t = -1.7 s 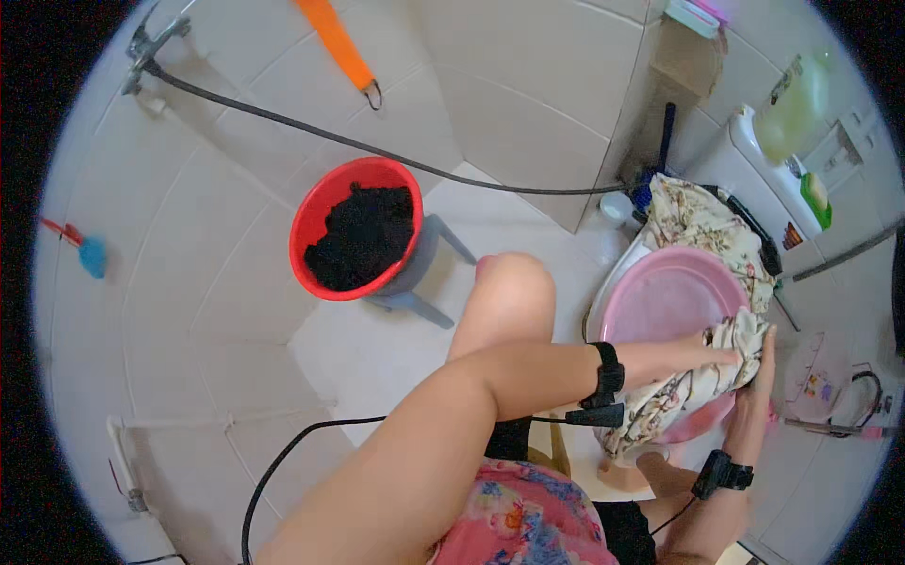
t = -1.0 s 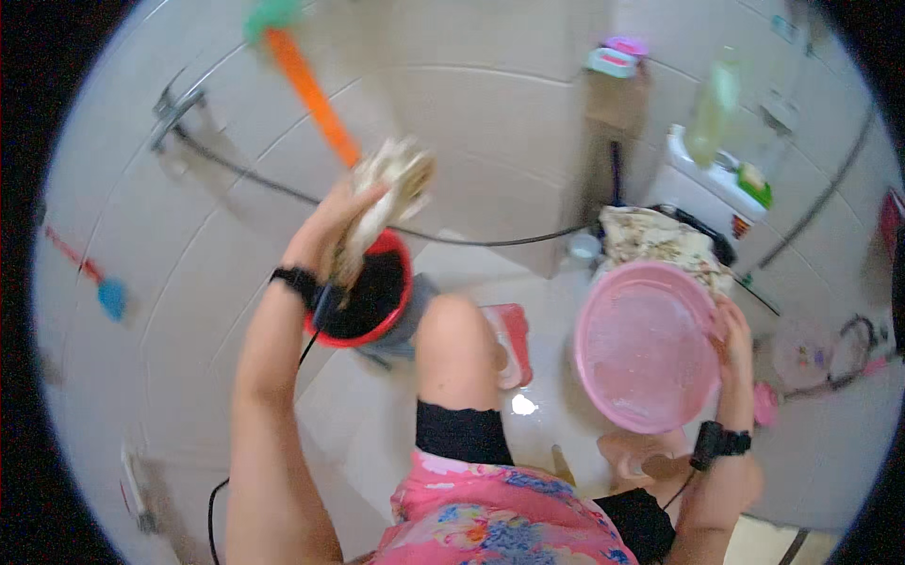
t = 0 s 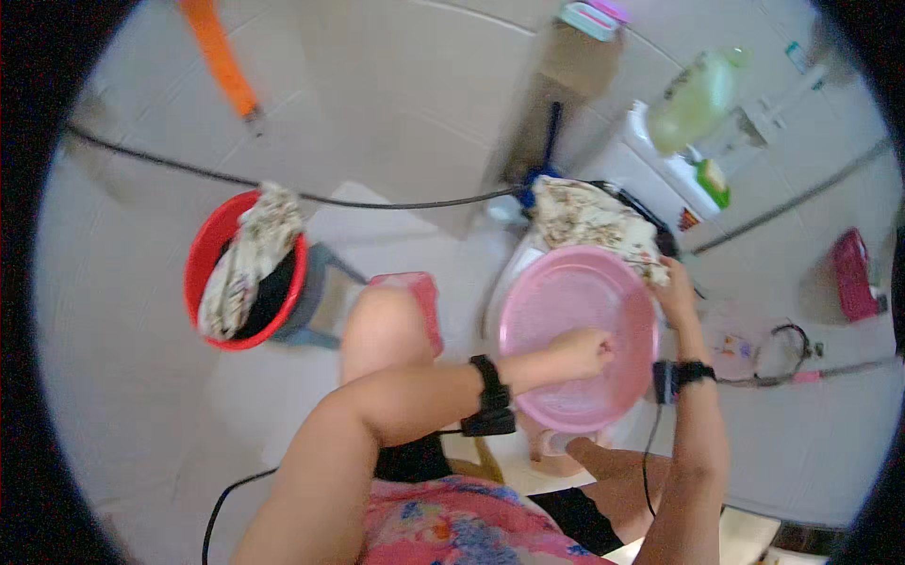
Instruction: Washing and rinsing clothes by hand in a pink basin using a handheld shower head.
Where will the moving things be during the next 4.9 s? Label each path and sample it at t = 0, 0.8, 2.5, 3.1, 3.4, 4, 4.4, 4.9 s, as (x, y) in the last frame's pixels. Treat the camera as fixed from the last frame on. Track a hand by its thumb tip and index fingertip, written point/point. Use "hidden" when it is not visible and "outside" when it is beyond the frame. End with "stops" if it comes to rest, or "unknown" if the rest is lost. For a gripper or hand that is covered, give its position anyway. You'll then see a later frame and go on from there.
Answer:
cream floral cloth: (646, 258) (639, 241) (590, 336) (575, 326) (566, 334) (620, 329) (619, 360) (576, 331)
left hand: (612, 359)/(610, 353) (619, 322)/(615, 321) (529, 361)/(570, 322) (514, 347)/(549, 318) (514, 350)/(555, 312) (630, 285)/(635, 266) (651, 351)/(670, 320) (533, 371)/(559, 328)
right hand: (653, 282)/(661, 260) (658, 231)/(658, 218) (559, 374)/(591, 333) (553, 359)/(576, 327) (582, 332)/(580, 318) (634, 351)/(671, 306) (645, 344)/(676, 311) (589, 364)/(627, 332)

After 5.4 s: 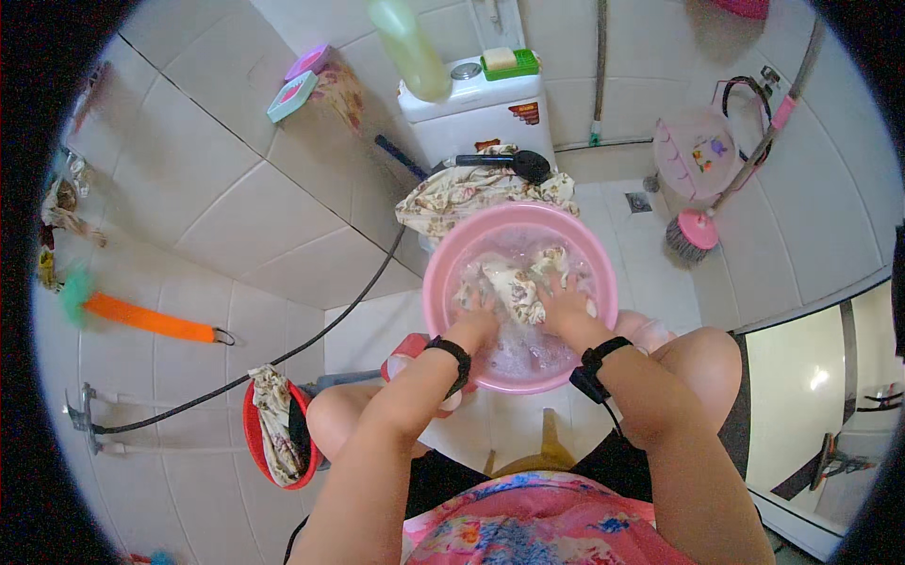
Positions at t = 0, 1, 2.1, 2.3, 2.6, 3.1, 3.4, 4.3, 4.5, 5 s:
cream floral cloth: (518, 288) (518, 279) (530, 290) (534, 290) (525, 283) (515, 286) (513, 286) (532, 280) (535, 304) (532, 299)
left hand: (490, 347)/(499, 321) (499, 298)/(477, 237) (523, 314)/(514, 276) (523, 347)/(511, 300) (513, 348)/(511, 306) (503, 341)/(506, 316) (509, 334)/(492, 275) (506, 273)/(514, 248) (526, 311)/(544, 287) (520, 347)/(517, 286)
right hand: (540, 329)/(537, 284) (515, 255)/(507, 244) (537, 308)/(552, 258) (546, 326)/(544, 272) (542, 332)/(535, 281) (537, 291)/(534, 279) (529, 272)/(527, 261) (569, 268)/(573, 222) (552, 320)/(558, 255) (539, 340)/(541, 284)

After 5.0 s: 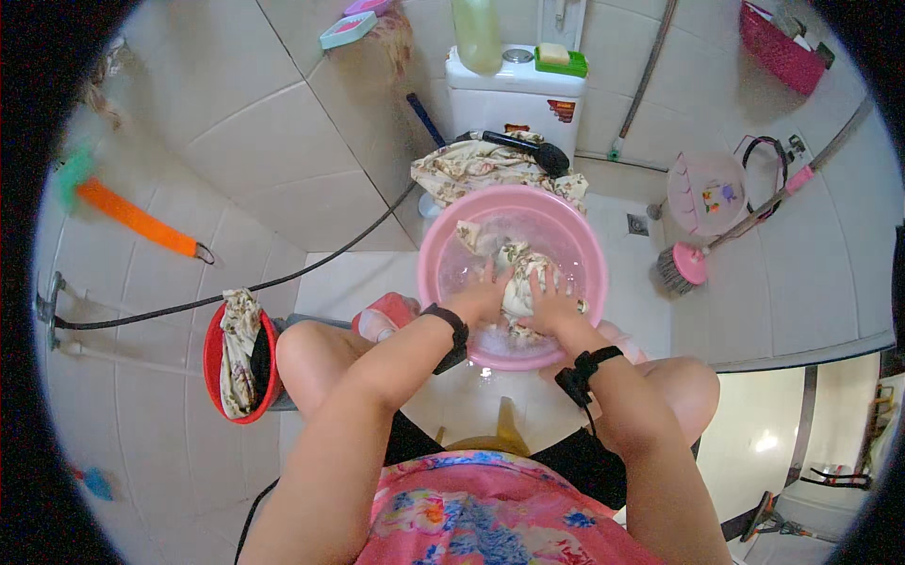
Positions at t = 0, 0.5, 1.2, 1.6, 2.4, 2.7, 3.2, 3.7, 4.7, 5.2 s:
cream floral cloth: (522, 282) (512, 280) (522, 258) (499, 283) (504, 272) (513, 281) (525, 261) (514, 256) (540, 266) (572, 111)
left hand: (499, 327)/(509, 267) (489, 291)/(497, 277) (461, 229)/(461, 214) (482, 329)/(492, 293) (483, 317)/(490, 282) (462, 317)/(470, 306) (423, 219)/(424, 237) (403, 205)/(405, 218) (531, 303)/(540, 291) (494, 237)/(487, 184)
right hand: (520, 324)/(534, 271) (520, 294)/(527, 267) (559, 250)/(561, 226) (521, 310)/(534, 267) (527, 312)/(525, 283) (557, 249)/(561, 251) (683, 206)/(666, 209) (643, 228)/(638, 221) (561, 225)/(565, 230) unknown

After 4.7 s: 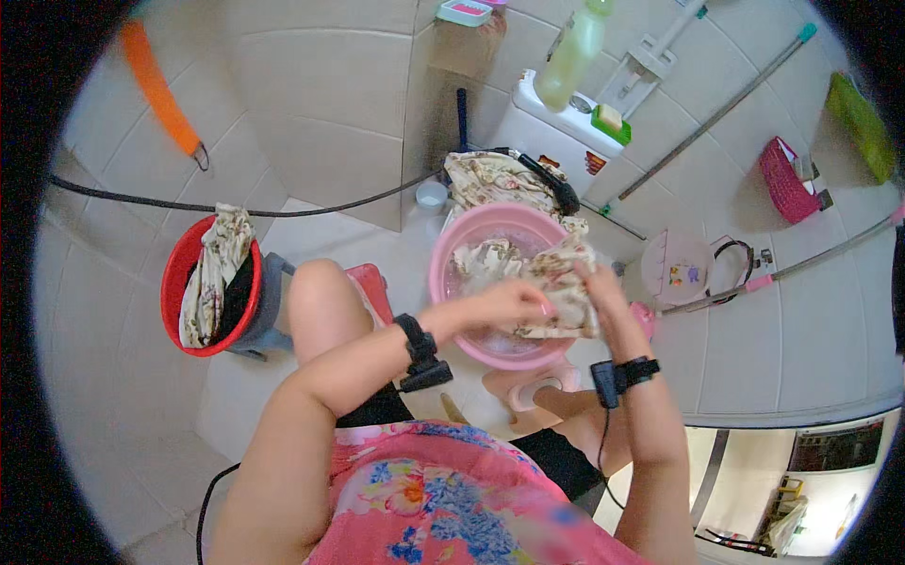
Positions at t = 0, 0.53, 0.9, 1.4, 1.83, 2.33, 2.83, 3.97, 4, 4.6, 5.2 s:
cream floral cloth: (549, 285) (653, 193) (677, 155) (571, 232) (511, 277) (507, 279) (503, 279) (534, 287) (531, 282) (503, 272) (504, 273)
left hand: (542, 313)/(545, 306) (533, 251)/(539, 206) (590, 208)/(587, 167) (488, 257)/(498, 212) (471, 311)/(498, 260) (467, 306)/(488, 285) (475, 310)/(485, 273) (559, 253)/(557, 225) (563, 281)/(571, 252) (465, 320)/(497, 279) (466, 312)/(481, 291)
right hand: (573, 259)/(570, 263) (794, 76)/(766, 92) (862, 150)/(835, 148) (662, 194)/(658, 176) (521, 297)/(538, 263) (505, 321)/(501, 289) (506, 321)/(500, 306) (582, 228)/(581, 221) (571, 237)/(584, 224) (505, 311)/(513, 274) (517, 308)/(516, 300)

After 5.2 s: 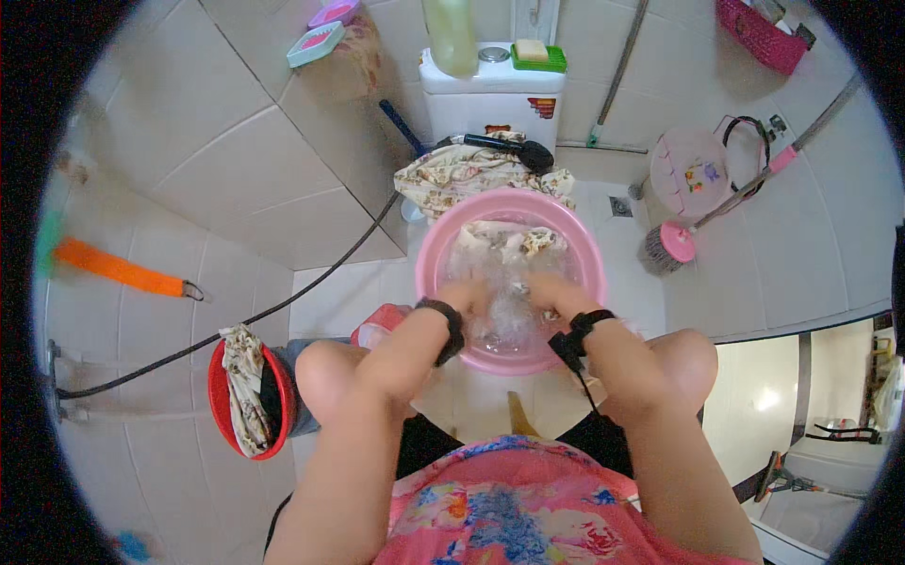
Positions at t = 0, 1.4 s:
cream floral cloth: (509, 261) (531, 255)
left hand: (487, 316)/(496, 287) (480, 288)/(478, 233)
right hand: (536, 293)/(533, 284) (605, 204)/(611, 182)

